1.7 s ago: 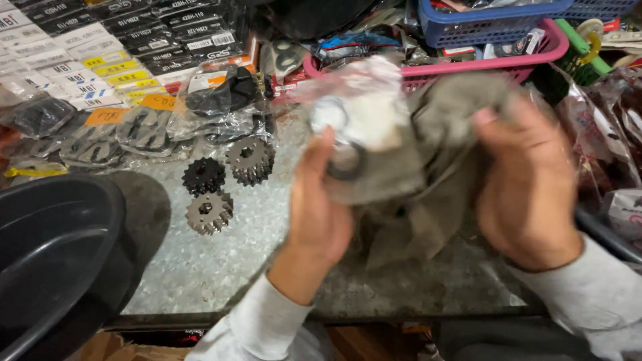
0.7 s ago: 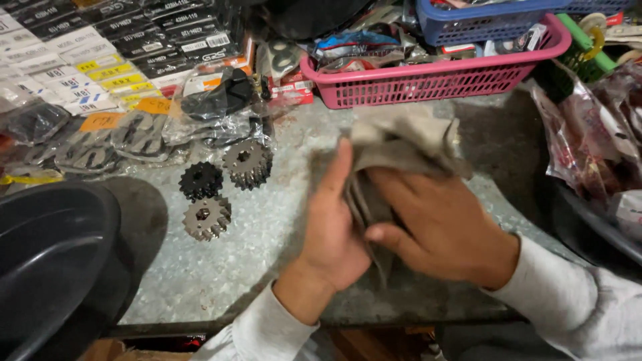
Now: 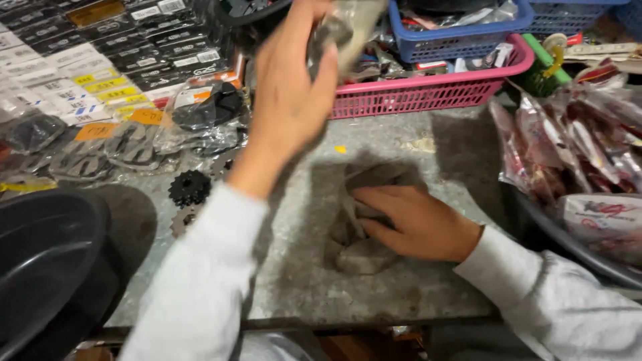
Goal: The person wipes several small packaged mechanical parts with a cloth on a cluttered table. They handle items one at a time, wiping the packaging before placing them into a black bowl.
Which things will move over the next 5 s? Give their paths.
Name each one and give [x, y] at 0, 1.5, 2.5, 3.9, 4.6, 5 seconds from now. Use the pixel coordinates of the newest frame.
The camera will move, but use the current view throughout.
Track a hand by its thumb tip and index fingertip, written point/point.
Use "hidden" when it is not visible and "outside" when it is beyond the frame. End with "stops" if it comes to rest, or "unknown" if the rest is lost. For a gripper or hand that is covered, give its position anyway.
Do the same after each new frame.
gray-brown wiping cloth: [369, 216] hidden [334, 173] [330, 223] [341, 220] [343, 209]
small red and white parts packet: hidden outside [282, 203] [277, 238] [291, 242] [319, 253]
left hand: [329, 56]/[332, 17] outside [281, 197]/[295, 179] [266, 249]/[305, 217] [277, 252]/[308, 218] [300, 253]/[318, 219]
right hand: [371, 228]/[352, 192] [377, 230]/[361, 205] [307, 229]/[300, 196] outside/[304, 298] [328, 360]/[325, 297] [332, 300]/[329, 230]

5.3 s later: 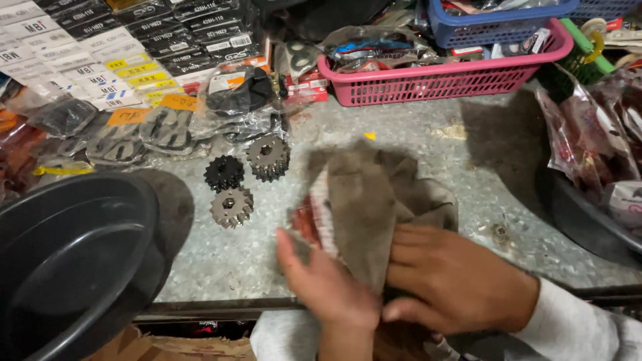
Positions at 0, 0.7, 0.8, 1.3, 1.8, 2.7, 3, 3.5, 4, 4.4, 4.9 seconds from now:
gray-brown wiping cloth: [376, 206] [368, 194] [373, 185] [388, 211] [392, 188] [449, 200] [386, 215] [390, 188] [382, 230] [397, 192] [385, 235]
small red and white parts packet: [316, 221] [333, 234] [348, 226] [362, 234] [376, 241] [421, 174] [335, 211] [360, 232] [346, 202] [348, 226] [342, 204]
left hand: [286, 234]/[322, 196] [303, 227]/[337, 195] [315, 224]/[346, 193] [328, 227]/[373, 207] [377, 233]/[391, 211] [375, 233]/[374, 193] [326, 237]/[361, 211] [321, 238]/[366, 205] [342, 286]/[323, 241] [303, 245]/[356, 204] [373, 293]/[345, 254]
right hand: [385, 315]/[375, 277] [394, 288]/[392, 256] [396, 259]/[402, 236] [391, 324]/[373, 272] [399, 239]/[391, 213] [449, 204]/[466, 174] [390, 303]/[389, 291] [373, 282]/[370, 200] [374, 346]/[360, 297] [374, 296]/[370, 216] [396, 343]/[374, 302]

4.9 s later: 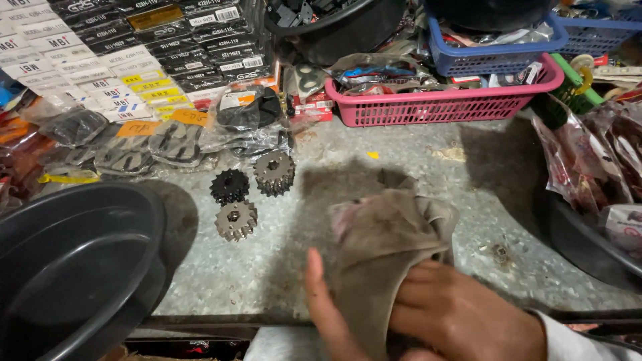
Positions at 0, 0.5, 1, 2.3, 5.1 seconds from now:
gray-brown wiping cloth: [386, 251] [401, 212] [388, 244] [442, 228] hidden
small red and white parts packet: [344, 221] [356, 250] [338, 222] [562, 6] [341, 193]
round black plastic bowl: [490, 15] [490, 15] [490, 15] outside [358, 188]
left hand: [375, 307]/[346, 269] [319, 261]/[363, 221] [331, 267]/[328, 246] [505, 13]/[533, 1] outside
right hand: [398, 355]/[375, 317] [382, 290]/[385, 239] [386, 348]/[387, 323] [427, 280]/[438, 277] unknown

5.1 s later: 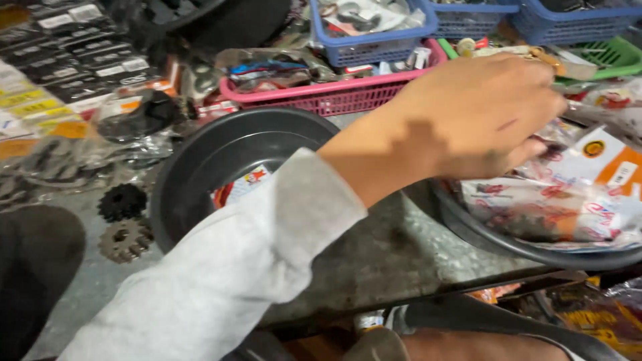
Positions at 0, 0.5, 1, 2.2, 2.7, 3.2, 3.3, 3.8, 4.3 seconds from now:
gray-brown wiping cloth: hidden hidden [437, 173] [410, 200] [414, 191] [416, 181] [417, 184] [426, 151] [346, 153]
larger GRS sprocket packet: [550, 130] [482, 61] [300, 152] [359, 184] [366, 181] [366, 176] [368, 179] [371, 158] [285, 187]
left hand: [546, 147]/[551, 107] [452, 9]/[440, 18] [277, 177]/[283, 131] unknown

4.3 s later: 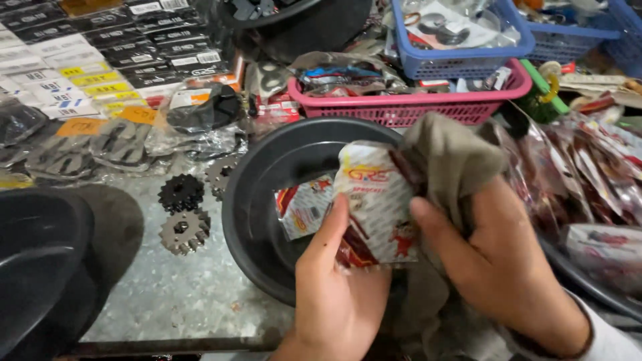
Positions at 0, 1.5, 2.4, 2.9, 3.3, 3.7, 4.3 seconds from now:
gray-brown wiping cloth: [449, 175] [355, 221] [377, 195] [383, 184] [391, 200] [362, 228] [404, 193]
larger GRS sprocket packet: [375, 206] [340, 174] [332, 187] [339, 238] [339, 197] [349, 176] [347, 198]
left hand: [342, 200]/[391, 171] [286, 199]/[354, 186] [299, 200]/[349, 177] [321, 206]/[364, 187] [292, 198]/[358, 172] [293, 199]/[368, 179] [301, 197]/[365, 175]
right hand: [426, 214]/[434, 193] [353, 335]/[331, 277] [340, 332]/[344, 230] [355, 295]/[362, 234] [352, 292]/[375, 220] [350, 340]/[335, 265] [365, 265]/[392, 202]

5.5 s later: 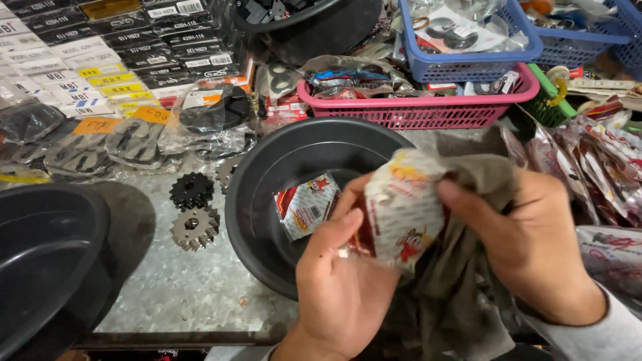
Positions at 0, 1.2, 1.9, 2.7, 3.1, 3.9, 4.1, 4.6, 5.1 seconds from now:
gray-brown wiping cloth: [466, 246] [397, 187] [382, 193] [377, 231] [375, 239] [369, 200] [389, 175] [374, 207] [394, 185]
larger GRS sprocket packet: [399, 211] [354, 217] [343, 202] [332, 186] [335, 185] [364, 154] [347, 225] [380, 146] [346, 223]
left hand: [356, 221]/[388, 174] [317, 202]/[379, 177] [314, 201]/[382, 191] [307, 214]/[295, 181] [294, 204]/[328, 176] [294, 207]/[358, 187] [304, 206]/[387, 187] [301, 201]/[380, 194] [315, 208]/[380, 183]
right hand: [450, 195]/[443, 184] [363, 278]/[380, 190] [353, 325]/[355, 244] [380, 317]/[365, 286] [382, 331]/[374, 306] [352, 336]/[346, 251] [354, 277]/[370, 202] [363, 343]/[350, 258] [352, 300]/[368, 203]

